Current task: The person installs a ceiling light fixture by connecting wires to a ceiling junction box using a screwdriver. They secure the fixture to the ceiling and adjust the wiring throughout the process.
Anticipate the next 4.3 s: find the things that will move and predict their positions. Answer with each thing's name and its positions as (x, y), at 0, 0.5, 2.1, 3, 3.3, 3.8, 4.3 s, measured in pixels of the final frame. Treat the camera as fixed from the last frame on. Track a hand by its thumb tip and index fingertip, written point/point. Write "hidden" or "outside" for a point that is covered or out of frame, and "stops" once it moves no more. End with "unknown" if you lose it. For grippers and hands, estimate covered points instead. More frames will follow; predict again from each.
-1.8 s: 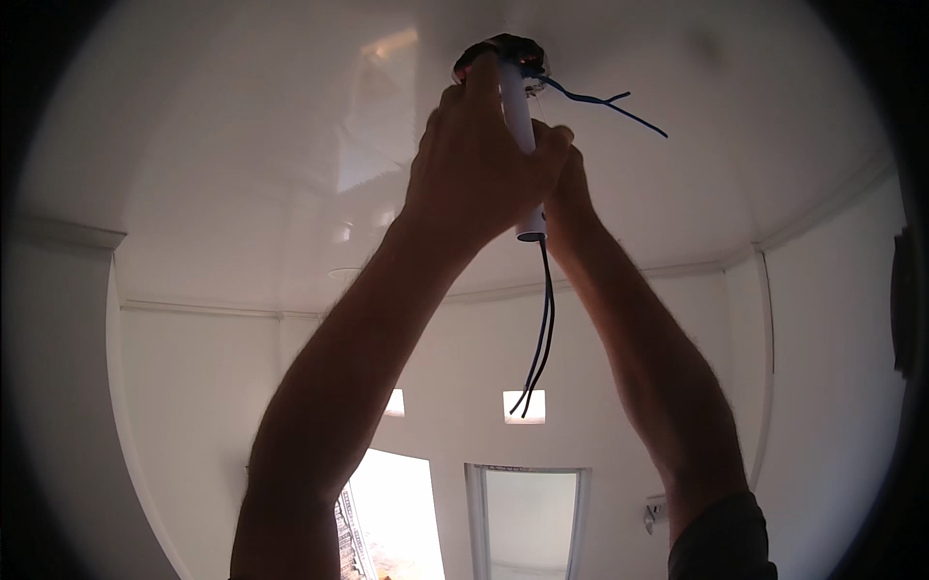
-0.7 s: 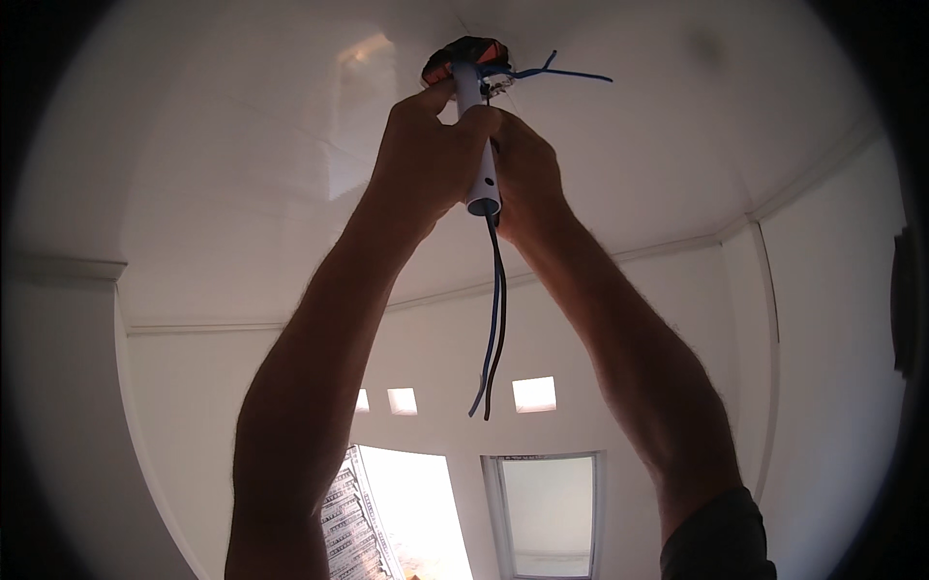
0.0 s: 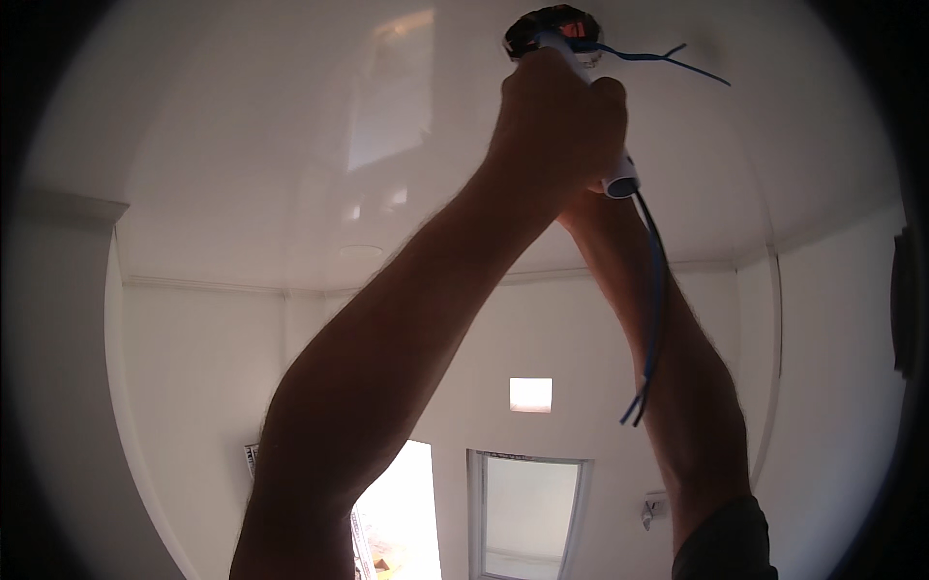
white downrod tube with wires: (592, 109) (624, 156) (561, 124) (563, 132) (555, 128) stops
forked blue wire: (662, 57) (662, 57) (662, 57) (634, 95) (598, 113) (618, 77) (616, 80)
single black wire: hidden hidden (575, 114) (584, 187) (580, 180) (576, 147) (576, 147)
left hand: (605, 96)/(578, 101) (612, 103)/(587, 109) (600, 124)/(549, 68) (572, 95)/(582, 127) (564, 94)/(577, 126) (569, 96)/(566, 118) (545, 139)/(520, 143)
right hand: (573, 98)/(559, 111) (574, 106)/(568, 123) (579, 121)/(556, 121) (607, 103)/(603, 80) (601, 142)/(574, 82) (654, 152)/(630, 101) (729, 437)/(721, 426)

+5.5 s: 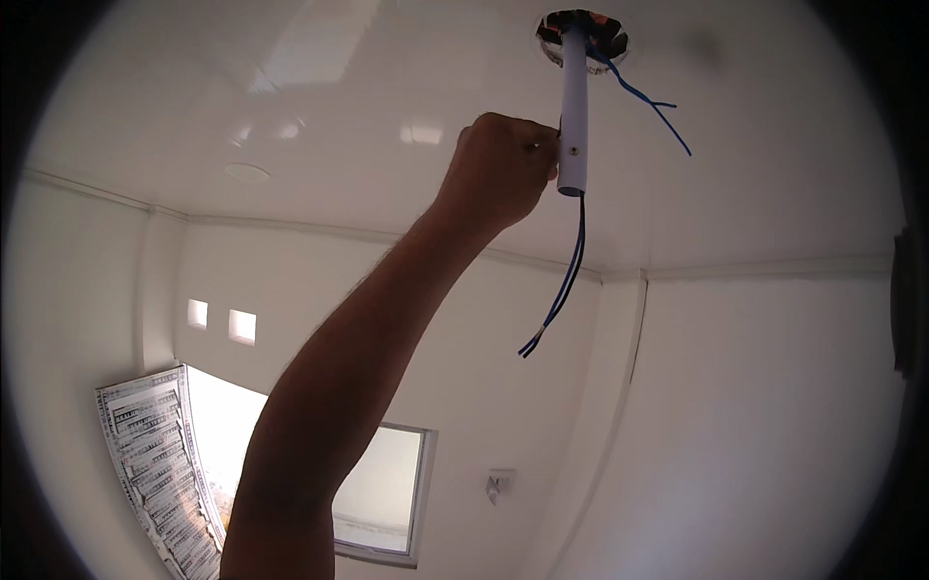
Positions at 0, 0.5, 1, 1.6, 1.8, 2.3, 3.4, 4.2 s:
single black wire: (559, 133) hidden hidden hidden hidden hidden hidden (432, 62)
right hand: outside outside outside outside outside outside outside (566, 542)/(567, 529)

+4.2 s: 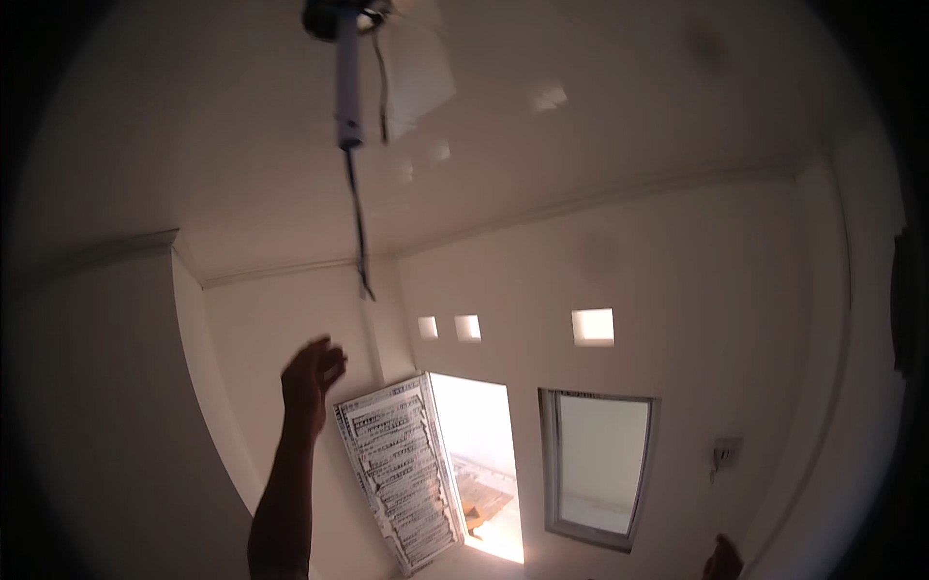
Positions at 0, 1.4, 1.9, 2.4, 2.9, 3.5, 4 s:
white downrod tube with wires: (348, 80) (410, 72) (413, 66) (408, 61) (389, 62) (380, 58) (381, 65)
thin metal rod: hidden (477, 31) outside outside outside outside outside
single black wire: (383, 87) hidden (463, 107) (473, 106) (476, 101) hidden hidden
left hand: (315, 347)/(330, 341) (358, 29)/(383, 41) (379, 33)/(387, 38) (391, 60)/(404, 52) (357, 41)/(378, 31) (357, 35)/(383, 33) (357, 42)/(390, 38)
right hand: (713, 553)/(721, 535) (361, 67)/(380, 78) (369, 18)/(364, 22) (362, 44)/(369, 52) (355, 56)/(372, 53) (353, 20)/(353, 26) (360, 22)/(377, 22)

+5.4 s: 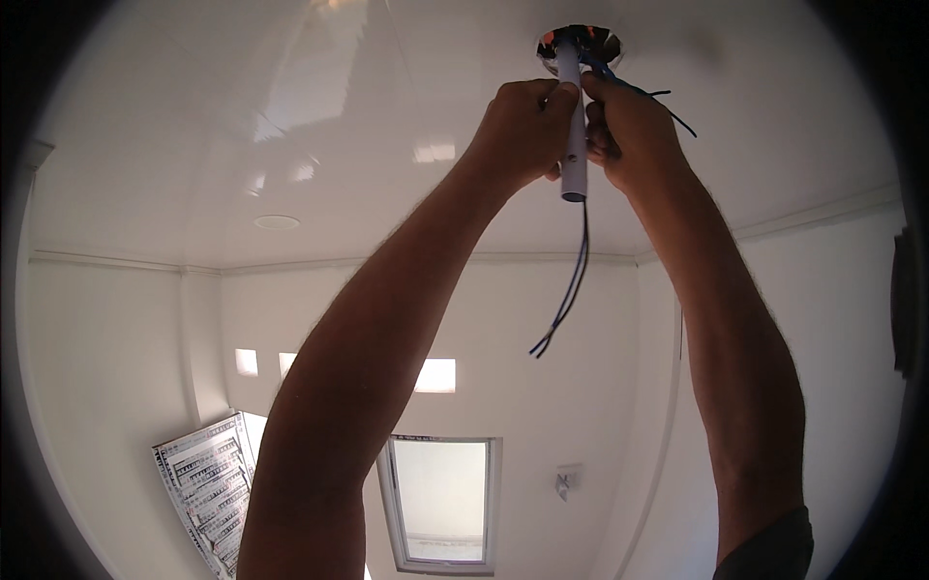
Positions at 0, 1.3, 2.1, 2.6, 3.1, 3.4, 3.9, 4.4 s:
white downrod tube with wires: (573, 122) (562, 112) (562, 112) (562, 112) (562, 112) (562, 112) (552, 110) (569, 161)
thin metal rod: (586, 68) (648, 298) (651, 376) (632, 401) (624, 428) (648, 404) (637, 412) (646, 412)
forked blue wire: (650, 94) (650, 94) (650, 94) (650, 94) (650, 94) (650, 94) (596, 112) (591, 141)
single black wire: hidden (527, 187) (531, 149) (509, 160) (515, 171) (517, 154) hidden hidden
left hand: (574, 90)/(576, 116) (541, 110)/(552, 127) (528, 100)/(540, 106) (508, 102)/(519, 109) (513, 109)/(521, 120) (530, 78)/(517, 95) (563, 89)/(544, 77) (562, 97)/(546, 73)
right hand: (586, 81)/(585, 95) (647, 362)/(636, 360) (652, 421)/(646, 421) (635, 446)/(630, 448) (633, 475)/(627, 459) (656, 444)/(639, 451) (651, 449)/(635, 456) (657, 453)/(642, 459)

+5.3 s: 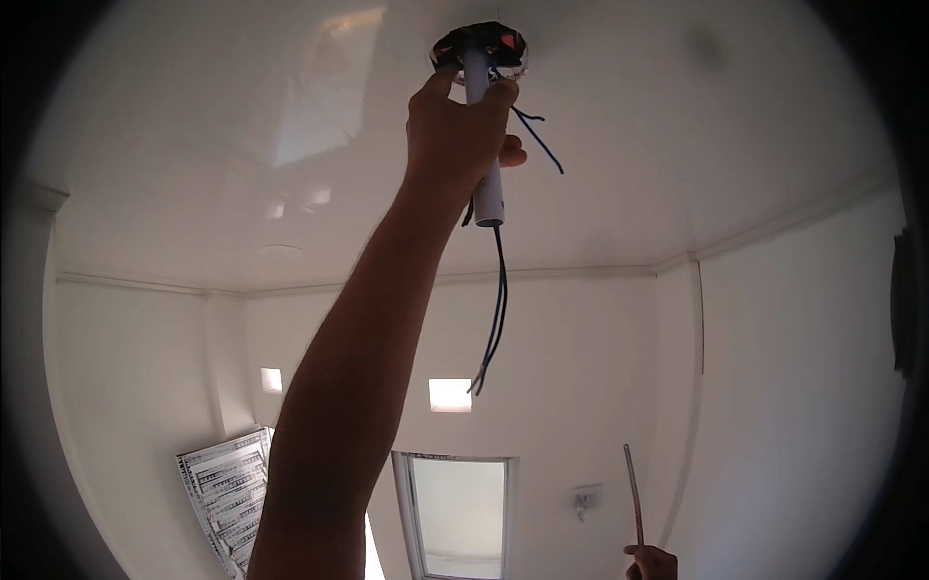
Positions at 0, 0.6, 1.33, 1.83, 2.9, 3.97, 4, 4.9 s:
white downrod tube with wires: (483, 141) hidden hidden hidden (415, 119) (436, 154) (440, 154) (450, 140)
thin metal rod: (636, 507) (626, 579) outside outside hidden hidden hidden hidden
forked blue wire: (521, 116) hidden hidden hidden (460, 102) stops
left hand: (511, 84)/(473, 73) (320, 422)/(326, 412) unknown
right hand: (639, 549)/(627, 552) outside unknown

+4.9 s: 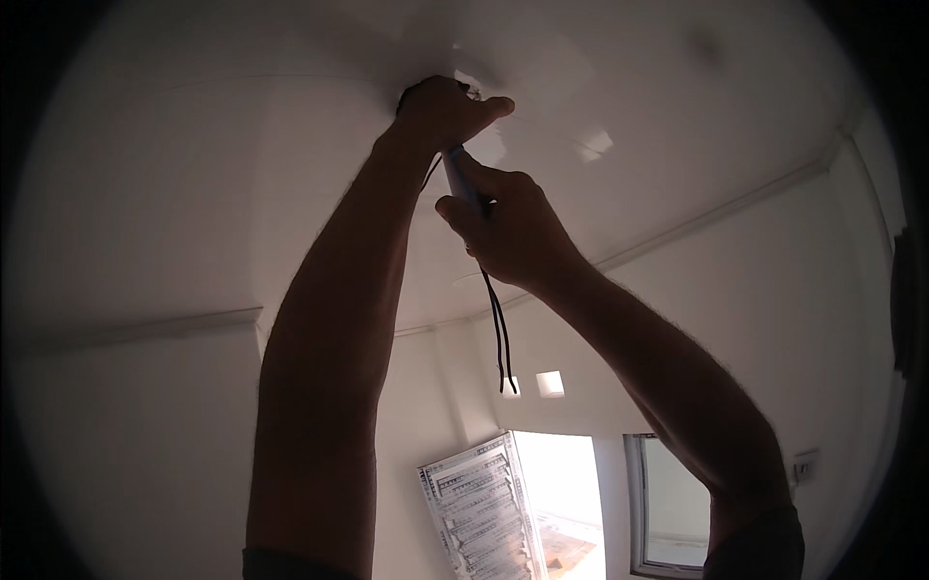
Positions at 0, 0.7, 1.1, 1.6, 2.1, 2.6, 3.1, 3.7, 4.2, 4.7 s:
white downrod tube with wires: (460, 178) (449, 185) (445, 185) (477, 188) stops
single black wire: (431, 171) (431, 171) (431, 171) (431, 171) (405, 211) (443, 124) (437, 122) (438, 125) (434, 128) (532, 187)
left hand: (509, 109)/(463, 124) (500, 114)/(446, 122) (508, 115)/(440, 122) (522, 111)/(459, 118) (532, 112)/(471, 108) (523, 110)/(469, 114) (513, 111)/(457, 116) (523, 107)/(462, 109) (510, 97)/(461, 98) (508, 88)/(466, 87)
right hand: (447, 211)/(453, 171) (427, 215)/(439, 209) (427, 212)/(439, 179) (462, 177)/(456, 162) (446, 137)/(443, 132) (466, 132)/(453, 135) (460, 125)/(450, 134) (453, 128)/(446, 133) (458, 137)/(454, 143) (474, 138)/(463, 128)

